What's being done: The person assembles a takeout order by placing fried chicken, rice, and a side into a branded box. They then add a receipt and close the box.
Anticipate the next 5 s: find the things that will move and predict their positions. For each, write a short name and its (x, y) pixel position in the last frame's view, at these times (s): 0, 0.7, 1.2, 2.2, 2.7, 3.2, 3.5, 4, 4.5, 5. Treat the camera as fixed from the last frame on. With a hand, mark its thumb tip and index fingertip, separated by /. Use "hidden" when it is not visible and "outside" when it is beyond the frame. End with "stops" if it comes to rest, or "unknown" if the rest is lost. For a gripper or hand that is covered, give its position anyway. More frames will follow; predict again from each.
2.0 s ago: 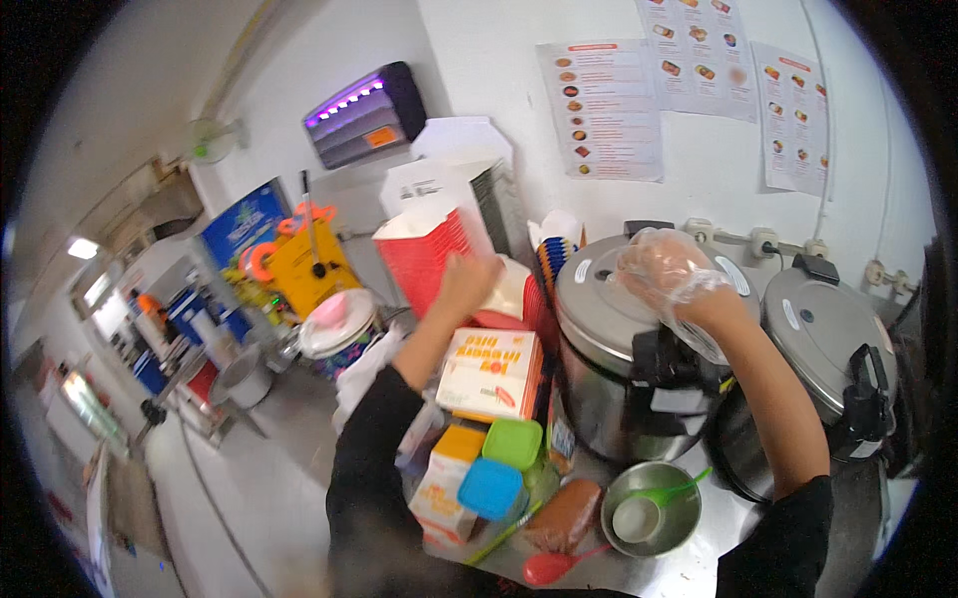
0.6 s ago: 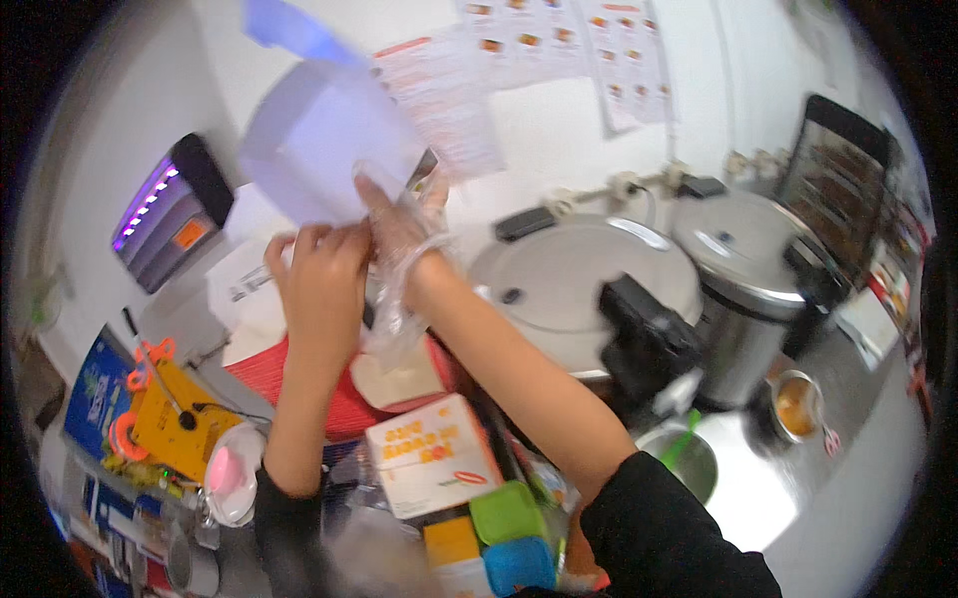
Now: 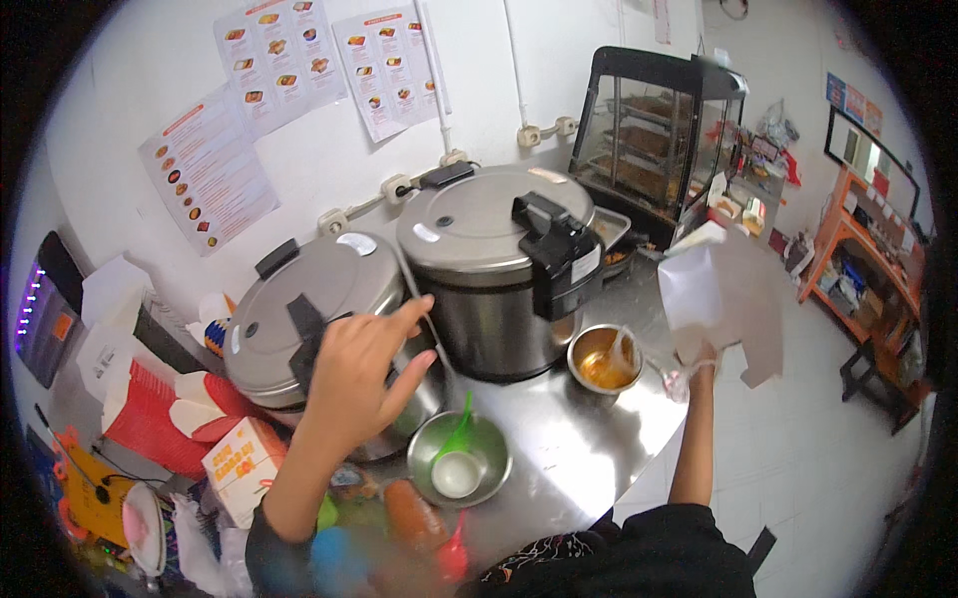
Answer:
white-lined cardboard takeout box: (718, 299) (661, 274) (661, 274) (625, 314) (712, 250) (713, 231) stops
steel rice cooker lid with black handle: (491, 221) (503, 199) (451, 130) (503, 213) stops
rice ball in white wrapper: hidden hidden (470, 230) (782, 326) (742, 256) (703, 254) (708, 249) stops
sliding glass warmer door: hidden hidden hidden (689, 152) (689, 152) (689, 152) (692, 147) (721, 133) stops
left hand: (418, 363)/(414, 309) (541, 148)/(527, 143) (473, 27)/(473, 35) (590, 337)/(573, 329) (697, 268)/(676, 273) (691, 222)/(685, 219) (689, 169)/(684, 159) (715, 178)/(714, 176) (708, 231)/(706, 232) (715, 247)/(712, 248)
right hand: (688, 332)/(677, 328) (670, 247)/(662, 237) (479, 234)/(456, 224) (793, 324)/(770, 318) (745, 262)/(738, 247) (706, 263)/(694, 251) (717, 256)/(701, 247) (719, 205)/(711, 200) (668, 163)/(664, 163) (658, 161)/(651, 162)

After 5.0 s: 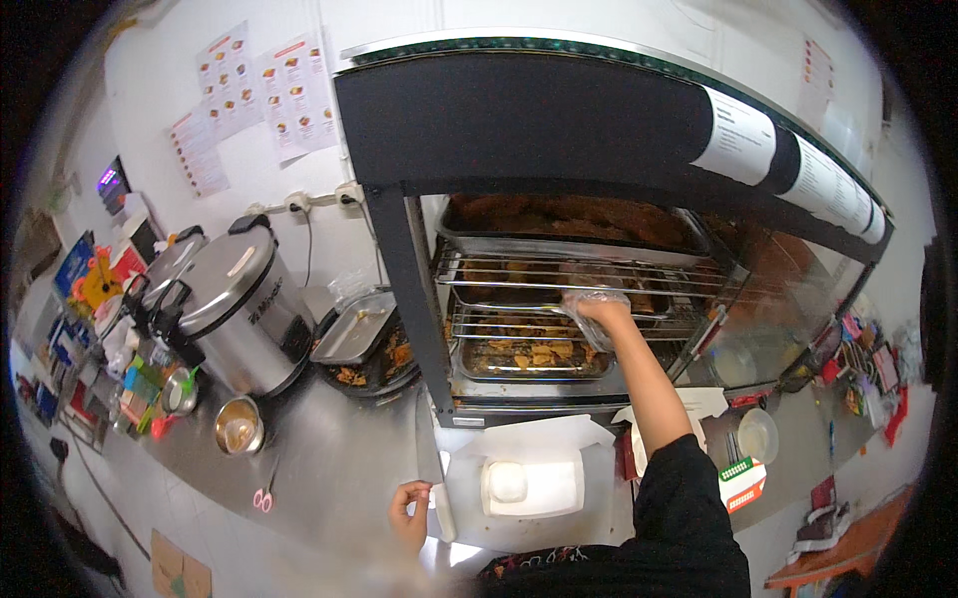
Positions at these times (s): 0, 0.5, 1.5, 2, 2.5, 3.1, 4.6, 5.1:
fried chicken piece: hidden (569, 288) (403, 319) (387, 328) (387, 328) (387, 328) (387, 323) (360, 341)
rectangular steel tray: (355, 327) (355, 327) (299, 465) (316, 468) (317, 453) stops
black stone pestle: hidden (377, 370) (377, 370) (375, 363) (375, 318) (360, 282) (408, 363) hidden
left hand: (426, 492)/(425, 488) (387, 507)/(388, 502) (288, 528)/(284, 520) (314, 524)/(306, 520) (301, 517)/(297, 509) (297, 516)/(293, 513) stops
right hand: (569, 299)/(580, 295) (565, 298)/(574, 271) (383, 324)/(398, 305) (367, 379)/(393, 346) (369, 328)/(384, 300) (358, 302)/(372, 271) (393, 328)/(378, 316) (365, 352)/(360, 341)

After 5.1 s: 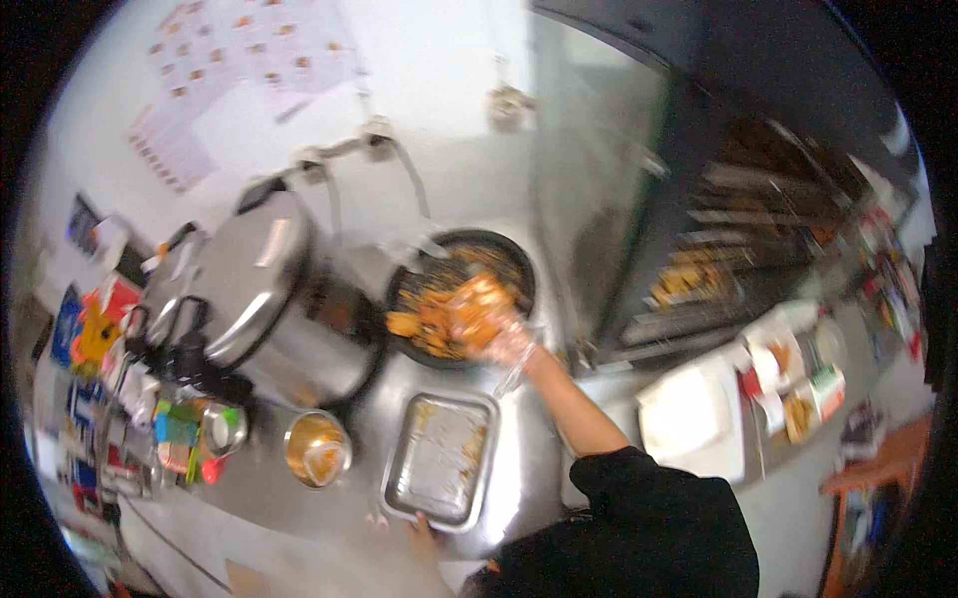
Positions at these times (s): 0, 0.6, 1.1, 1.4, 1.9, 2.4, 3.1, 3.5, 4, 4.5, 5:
fried chicken piece: (479, 303) (687, 405) (697, 391) (724, 400) (735, 403) stops
white paper receipt: hidden hidden hidden hidden hidden hidden (760, 377) (663, 417) (680, 405) (708, 414) hidden
left hand: (418, 515)/(414, 518) (430, 486)/(394, 482) (865, 254)/(859, 195) unknown
right hand: (490, 315)/(469, 301) (671, 420)/(682, 389) (681, 417)/(686, 384) (714, 439)/(705, 419) (707, 436)/(703, 410) (708, 435)/(703, 414) (699, 436)/(694, 426) (699, 442)/(695, 437) (704, 436)/(699, 428) (709, 428)/(712, 386) (542, 520)/(512, 482)

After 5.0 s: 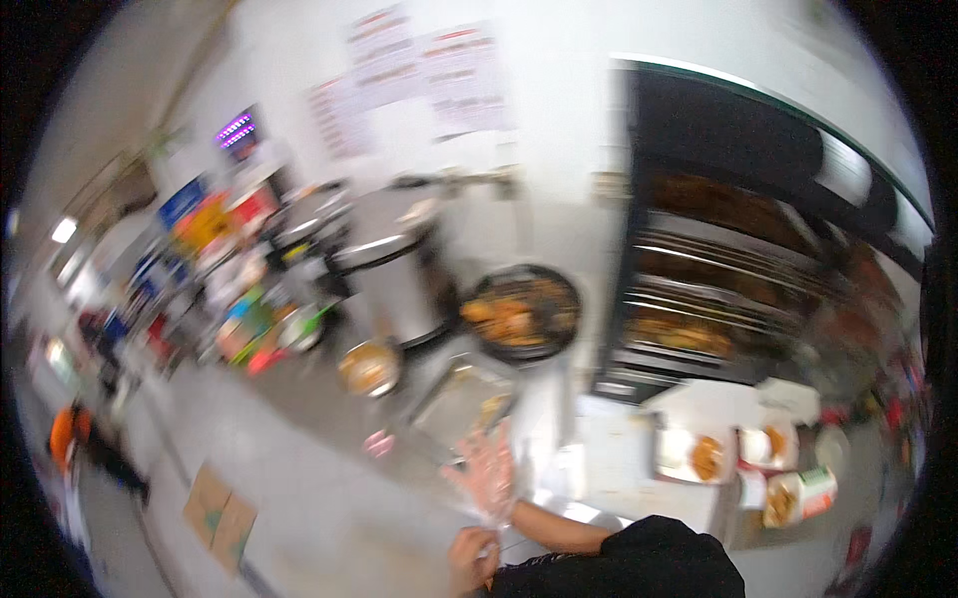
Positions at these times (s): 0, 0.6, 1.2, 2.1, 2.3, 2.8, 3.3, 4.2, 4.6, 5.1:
white-lined cardboard takeout box: hidden (262, 165) (262, 165) (269, 156) (269, 159) (255, 156) (222, 158) (323, 391) stops
steel rice cooker lid with black handle: (307, 214) (307, 214) (307, 214) (307, 214) (307, 214) (307, 214) (307, 214) (306, 199) (312, 168) (319, 170)
rice ball in red-printed wrapper: hidden hidden hidden hidden hidden hidden hidden (267, 223) (267, 223) (315, 221)
left hand: (492, 540)/(491, 528) (293, 419)/(292, 411) (250, 224)/(253, 222) (283, 169)/(279, 172) (281, 170)/(280, 171) (268, 160)/(270, 157) (240, 159)/(245, 151) (259, 187)/(265, 178) (265, 130)/(274, 130) (268, 131)/(283, 129)
right hand: (509, 447)/(501, 423) (343, 367)/(345, 361) (245, 231)/(249, 222) (283, 188)/(286, 178) (282, 188)/(284, 171) (279, 190)/(280, 177) (247, 156)/(259, 134) (315, 427)/(323, 437) (289, 239)/(298, 227) (325, 235)/(340, 226)

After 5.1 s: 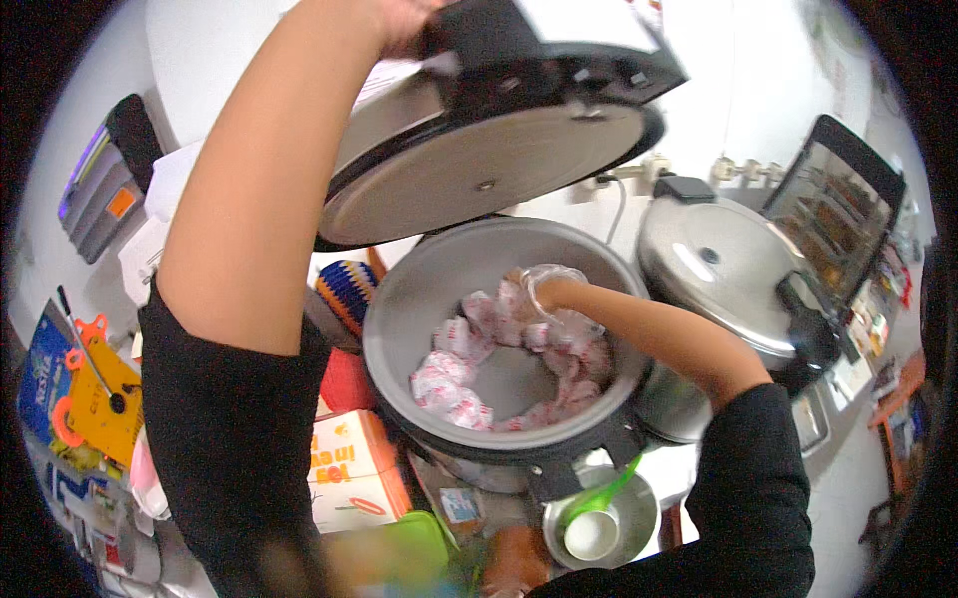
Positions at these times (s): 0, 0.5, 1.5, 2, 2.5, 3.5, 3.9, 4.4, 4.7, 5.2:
white-lined cardboard takeout box: (677, 501) (677, 501) (802, 404) (805, 346) (829, 349) stops
steel rice cooker lid with black handle: (486, 157) (553, 306) (638, 276) stops
rice ball in red-printed wrapper: (516, 299) (824, 578) (899, 424) (829, 365) stops
fried chicken piece: hidden hidden hidden hidden hidden (861, 286) (782, 307) (745, 285) stops
black stone pestle: hidden hidden (787, 304) (787, 304) (787, 304) (787, 304) (770, 305) (748, 307) (755, 240) (733, 236)
left hand: outside (577, 398)/(549, 375) (822, 384)/(809, 374) (806, 361)/(798, 362) (821, 417)/(810, 419) (816, 435)/(811, 437) (806, 442)/(801, 443) (784, 494)/(779, 496) (782, 475)/(778, 475) (783, 488)/(779, 491)

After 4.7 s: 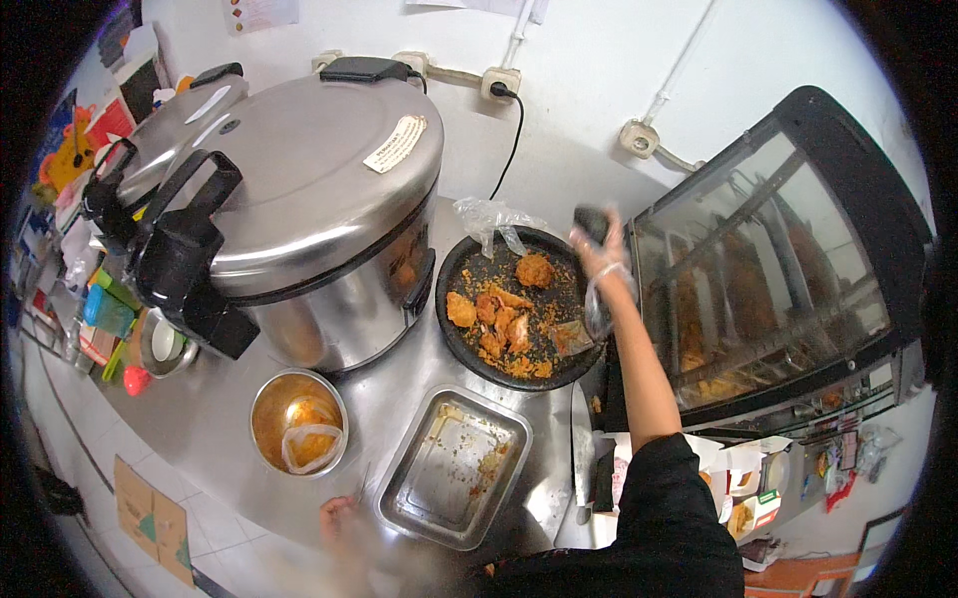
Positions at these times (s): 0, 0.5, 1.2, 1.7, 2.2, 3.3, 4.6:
fried chicken piece: (534, 271) (534, 271) (534, 271) (534, 271) (523, 267) (669, 486) hidden
black stone pestle: (593, 227) (570, 208) (525, 241) (513, 317) (520, 306) (520, 306) hidden
left hand: (344, 510)/(342, 504) (336, 524)/(335, 521) (341, 520)/(341, 516) (345, 523)/(348, 518) (339, 521)/(342, 515) (661, 520)/(664, 509) (561, 464)/(556, 448)
right hand: (567, 237)/(599, 213) (550, 231)/(578, 203) (516, 252)/(540, 225) (524, 332)/(514, 291) (507, 270)/(526, 246) (630, 499)/(645, 468) (709, 544)/(694, 525)

